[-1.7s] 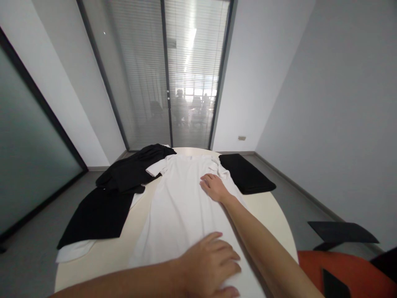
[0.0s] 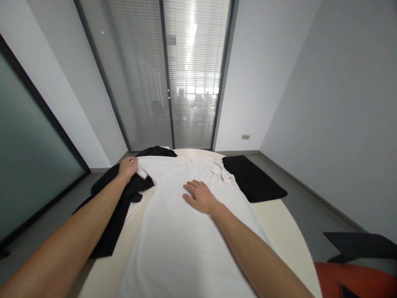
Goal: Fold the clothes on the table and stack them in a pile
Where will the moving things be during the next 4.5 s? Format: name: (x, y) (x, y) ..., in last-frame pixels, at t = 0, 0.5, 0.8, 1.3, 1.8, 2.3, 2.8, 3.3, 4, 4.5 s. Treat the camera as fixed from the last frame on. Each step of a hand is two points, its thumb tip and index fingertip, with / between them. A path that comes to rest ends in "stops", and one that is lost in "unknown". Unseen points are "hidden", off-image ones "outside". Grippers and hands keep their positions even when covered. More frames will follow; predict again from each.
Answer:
white T-shirt: (192, 213) (191, 212) (192, 210) (191, 210) (192, 211) (193, 210) (191, 212) (188, 209) (184, 204) (185, 202)
left hand: (138, 161)/(139, 161) (152, 159)/(149, 154) (148, 157)/(145, 152) (145, 159)/(145, 154) (139, 159)/(138, 160) (167, 164)/(164, 162) (153, 182)/(156, 172) (154, 182)/(152, 174) (151, 181)/(154, 177) (150, 183)/(157, 181)
right hand: (185, 196)/(183, 187) (179, 208)/(176, 192) (149, 231)/(145, 216) (131, 244)/(128, 242) (122, 292)/(111, 254) (154, 228)/(146, 233) (182, 185)/(180, 183) (179, 174)/(181, 175) (172, 162)/(174, 157) (166, 157)/(162, 156)

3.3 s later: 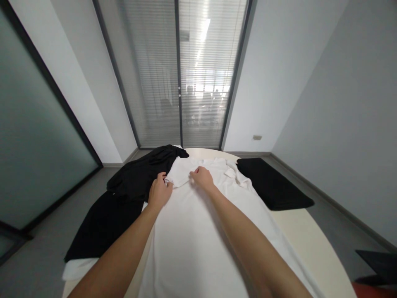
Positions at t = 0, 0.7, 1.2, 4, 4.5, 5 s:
left hand: (168, 182)/(166, 173) (165, 181)/(168, 177) (164, 183)/(171, 181) (181, 187)/(182, 182) stops
right hand: (193, 175)/(194, 176) (185, 162)/(187, 157) (179, 157)/(175, 155) (250, 167)/(265, 162) (254, 171)/(255, 165) (244, 168)/(243, 155)

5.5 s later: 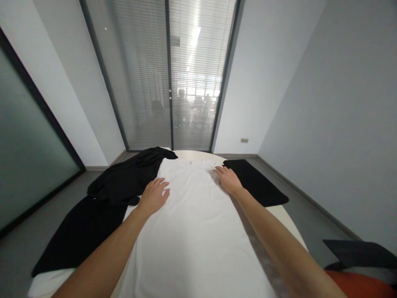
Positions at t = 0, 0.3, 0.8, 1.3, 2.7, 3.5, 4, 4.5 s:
left hand: (167, 189)/(169, 184) (167, 189)/(169, 184) (165, 185)/(166, 182) (163, 183)/(165, 182) (157, 188)/(163, 183) (163, 188)/(167, 185) (168, 185)/(170, 185) (169, 187)/(172, 185)
right hand: (221, 178)/(213, 170) (214, 181)/(210, 173) (205, 186)/(205, 176) (205, 178)/(206, 176) (182, 177)/(182, 178) (183, 173)/(182, 172) (183, 174)/(182, 174) (184, 173)/(183, 168)

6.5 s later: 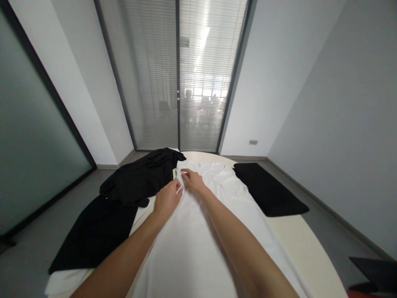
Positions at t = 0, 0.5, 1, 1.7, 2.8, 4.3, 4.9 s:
white T-shirt: (203, 215) (206, 215) (207, 215) (210, 220) (213, 229) (214, 235) (218, 236)
left hand: (180, 189)/(179, 188) (185, 191)/(185, 190) (182, 204)/(186, 197) (192, 211)/(189, 200) (178, 223)/(175, 216) (179, 218)/(185, 211) (182, 219)/(186, 219)
right hand: (183, 175)/(181, 171) (188, 171)/(185, 160) (192, 175)/(190, 166) (197, 183)/(203, 175) (190, 215)/(192, 214) (156, 286)/(155, 278) outside/(165, 292)

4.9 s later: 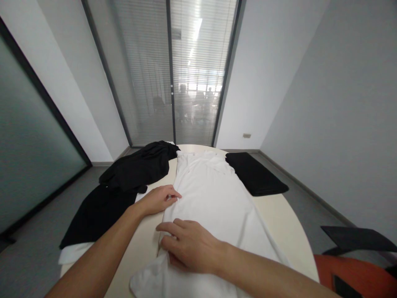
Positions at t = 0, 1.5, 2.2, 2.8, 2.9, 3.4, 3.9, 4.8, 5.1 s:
left hand: (177, 198)/(181, 199) (176, 189)/(179, 186) (175, 186)/(177, 183) (176, 187)/(179, 182) (176, 188)/(179, 182) (178, 189)/(180, 182) stops
right hand: (167, 256)/(164, 248) outside (190, 228)/(188, 219) (186, 184)/(190, 188) (186, 185)/(189, 189) (192, 183)/(195, 187) (192, 179)/(196, 181) (189, 177)/(195, 177) (189, 199)/(194, 198)

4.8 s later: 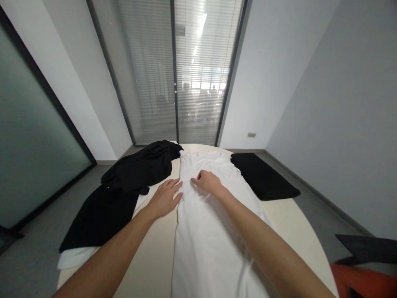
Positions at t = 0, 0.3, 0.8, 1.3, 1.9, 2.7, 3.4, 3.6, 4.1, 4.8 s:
left hand: (181, 193)/(183, 184) (180, 194)/(183, 183) (185, 200)/(184, 184) (185, 201)/(183, 185) (185, 202)/(184, 185) (183, 196)/(183, 184) (184, 199)/(184, 184) (185, 201)/(185, 184) (185, 200)/(185, 184) (192, 211)/(195, 192)
right hand: (193, 179)/(199, 179) (192, 202)/(198, 202) (197, 207)/(196, 198) (197, 227)/(192, 212) (200, 236)/(195, 228) (179, 276)/(174, 277) (186, 288)/(170, 255) (198, 218)/(204, 220) (202, 220)/(200, 214) (203, 220)/(204, 217)

